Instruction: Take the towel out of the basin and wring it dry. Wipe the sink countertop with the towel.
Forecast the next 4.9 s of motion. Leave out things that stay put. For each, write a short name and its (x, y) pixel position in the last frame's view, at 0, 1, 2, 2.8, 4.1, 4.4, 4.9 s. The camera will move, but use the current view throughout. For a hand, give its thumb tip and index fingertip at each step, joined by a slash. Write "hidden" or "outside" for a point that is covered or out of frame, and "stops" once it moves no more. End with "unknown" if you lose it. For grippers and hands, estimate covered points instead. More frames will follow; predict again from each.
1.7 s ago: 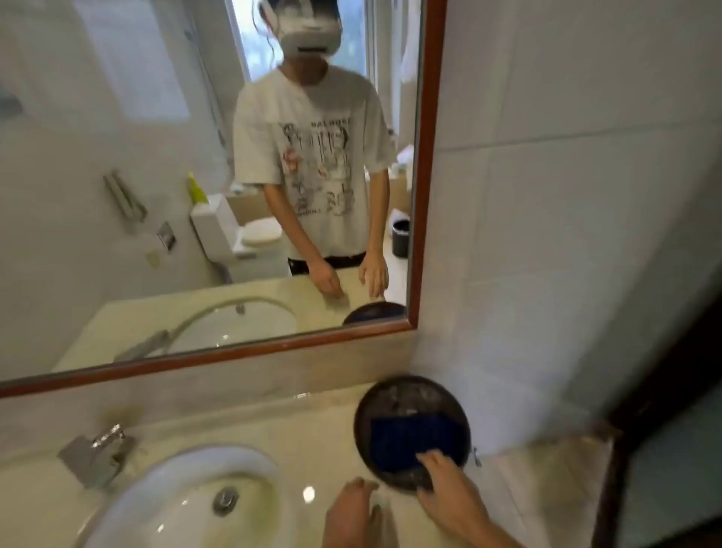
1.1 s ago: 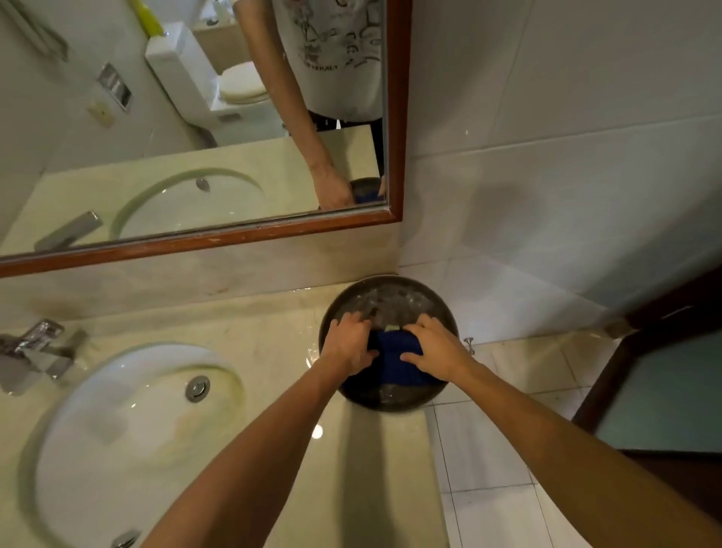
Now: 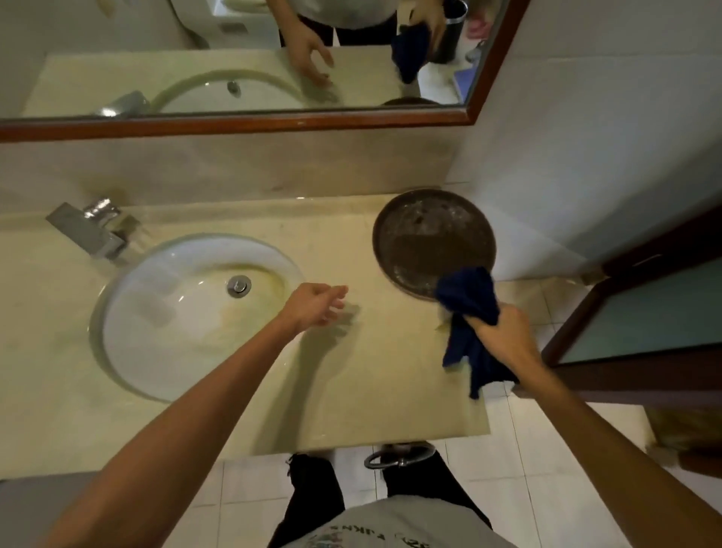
dark blue towel: (474, 322) (288, 328) (431, 379) (165, 338) (229, 352) (311, 258) (204, 205)
left hand: (344, 285)/(343, 299) (210, 344)/(227, 341) (225, 341)/(240, 364) (96, 318)/(119, 312) (191, 356)/(201, 363) stops
right hand: (469, 315)/(476, 323) (279, 324)/(293, 313) (421, 378)/(432, 371) (172, 320)/(194, 311) (226, 336)/(237, 328) (304, 258)/(310, 252) (200, 209)/(204, 187)

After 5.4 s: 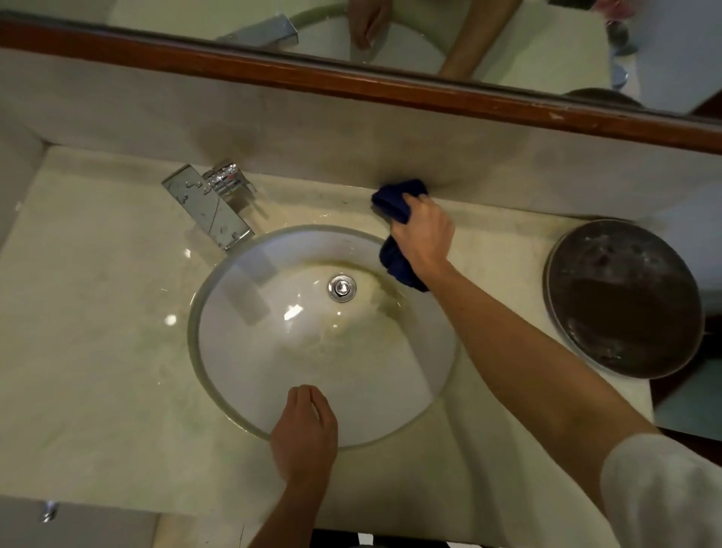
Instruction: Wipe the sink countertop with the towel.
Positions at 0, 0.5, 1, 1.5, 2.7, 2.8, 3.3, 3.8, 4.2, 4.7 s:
dark blue towel: (400, 226) (474, 194) (456, 265) (491, 216) (430, 425) (385, 424) (405, 357) (517, 387) (572, 353) (488, 342)
left hand: (309, 394)/(318, 407) (310, 392)/(317, 409) (310, 391)/(318, 409) (308, 391)/(315, 413) (295, 385)/(310, 387) (261, 378)/(274, 367) (258, 374)/(280, 373) (455, 383)/(446, 345) (538, 386)/(515, 343) (406, 373)/(398, 367)
right hand: (399, 218)/(401, 205) (485, 192)/(470, 178) (448, 280)/(436, 252) (495, 210)/(483, 188) (418, 436)/(434, 407) (375, 430)/(393, 408) (420, 344)/(407, 332) (533, 394)/(533, 376) (602, 340)/(577, 314) (523, 366)/(514, 323)

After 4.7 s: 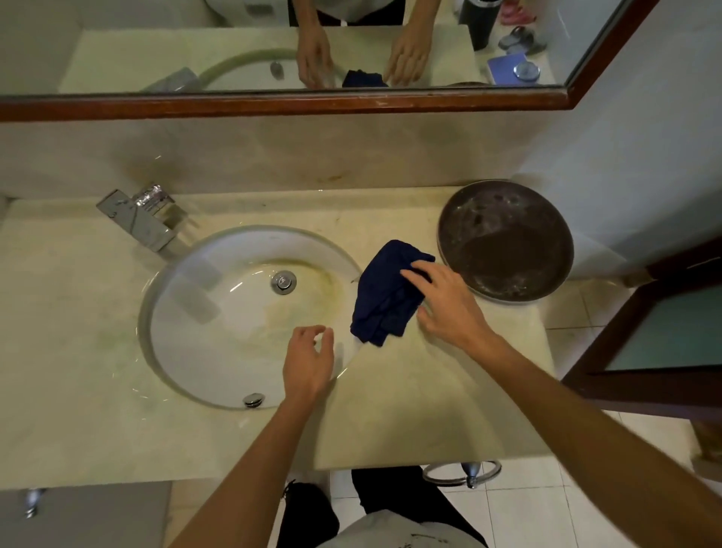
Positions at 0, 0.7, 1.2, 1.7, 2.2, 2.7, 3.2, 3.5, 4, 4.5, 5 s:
dark blue towel: (390, 292) (346, 280) (299, 204) (257, 223) (333, 212) (358, 215) (375, 262) (416, 315) (509, 336) (428, 345) (275, 385)
left hand: (328, 331)/(326, 331) (276, 354)/(280, 357) (277, 355)/(283, 364) (278, 355)/(286, 366) (277, 359)/(284, 369) (283, 355)/(286, 370) (282, 353)/(286, 375) (278, 355)/(284, 379) (277, 357)/(285, 381) (276, 356)/(287, 356) (208, 349)/(228, 345)
right hand: (422, 307)/(407, 272) (358, 275)/(354, 262) (290, 198)/(302, 202) (283, 233)/(252, 215) (350, 213)/(339, 194) (378, 222)/(363, 196) (380, 276)/(384, 249) (433, 331)/(427, 304) (513, 360)/(531, 343) (425, 372)/(443, 349) (279, 390)/(289, 374)

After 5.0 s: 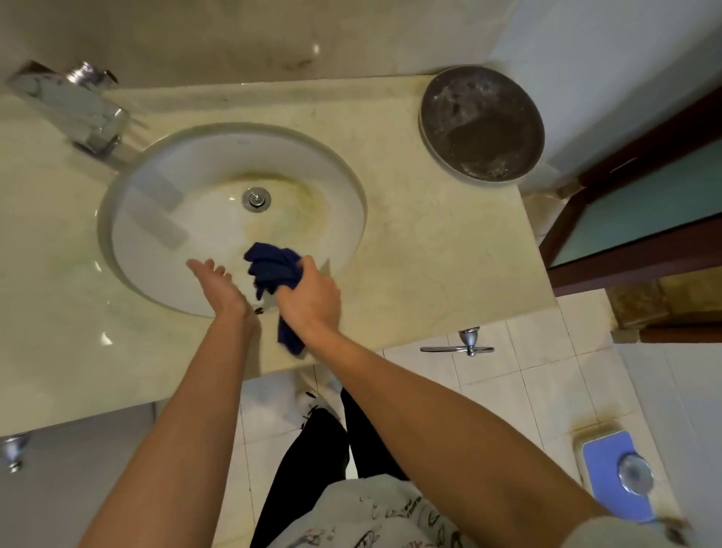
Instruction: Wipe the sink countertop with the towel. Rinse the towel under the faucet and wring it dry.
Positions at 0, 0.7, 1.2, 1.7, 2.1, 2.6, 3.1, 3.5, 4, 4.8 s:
dark blue towel: (281, 286) (525, 249) (501, 262) (354, 293) (221, 293) (190, 190) (239, 188) (223, 188) (172, 198) (175, 195)
left hand: (196, 263)/(212, 265) (243, 251)/(267, 262) (258, 252)/(267, 267) (213, 244)/(236, 262) (145, 224)/(190, 232) (124, 207)/(141, 208) (257, 186)/(243, 167) (226, 168)/(218, 167) (170, 174)/(160, 181) (168, 170)/(168, 171)
right hand: (287, 289)/(293, 275) (516, 247)/(535, 247) (489, 266)/(511, 263) (335, 298)/(363, 298) (204, 298)/(231, 296) (194, 182)/(195, 188) (241, 181)/(230, 184) (240, 181)/(226, 175) (105, 80)/(112, 58) (195, 195)/(185, 165)

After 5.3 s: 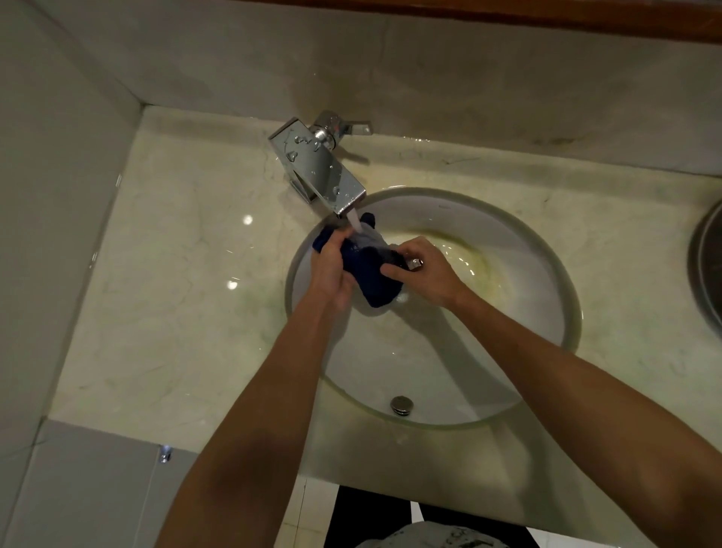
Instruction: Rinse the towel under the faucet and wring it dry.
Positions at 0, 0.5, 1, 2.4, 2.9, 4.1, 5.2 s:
dark blue towel: (367, 261) (383, 256) (383, 244) (377, 248) (451, 277) (474, 301) (435, 296)
left hand: (355, 231)/(358, 231) (348, 247)/(354, 245) (393, 253)/(376, 221) (383, 243)/(376, 230) (455, 231)/(472, 229) (450, 237)/(459, 240) (444, 230)/(440, 236)
right hand: (383, 269)/(390, 259) (406, 242)/(415, 233) (369, 264)/(365, 194) (395, 171)/(378, 170) (437, 275)/(410, 314) (465, 296)/(426, 311) (414, 287)/(413, 304)

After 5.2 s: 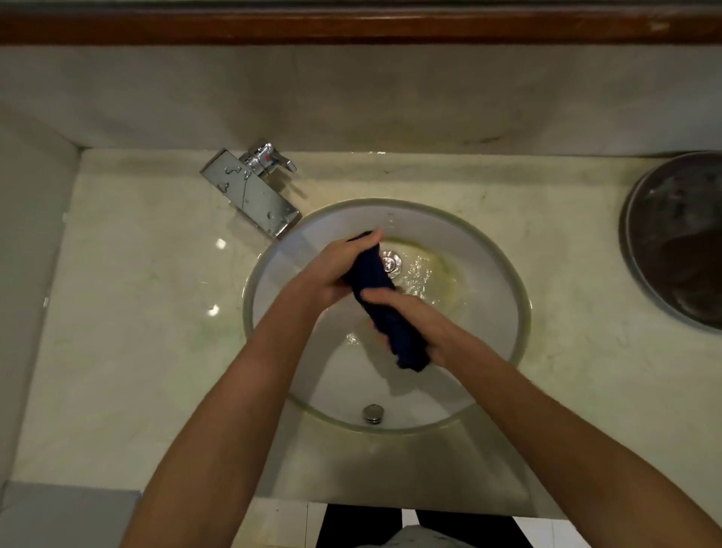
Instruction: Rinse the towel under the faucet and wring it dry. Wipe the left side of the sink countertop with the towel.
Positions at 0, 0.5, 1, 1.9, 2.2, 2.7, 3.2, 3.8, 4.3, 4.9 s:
dark blue towel: (386, 303) (391, 293) (400, 278) (370, 318) (371, 293) (407, 266) (439, 261) (442, 271) (422, 252) (306, 297)

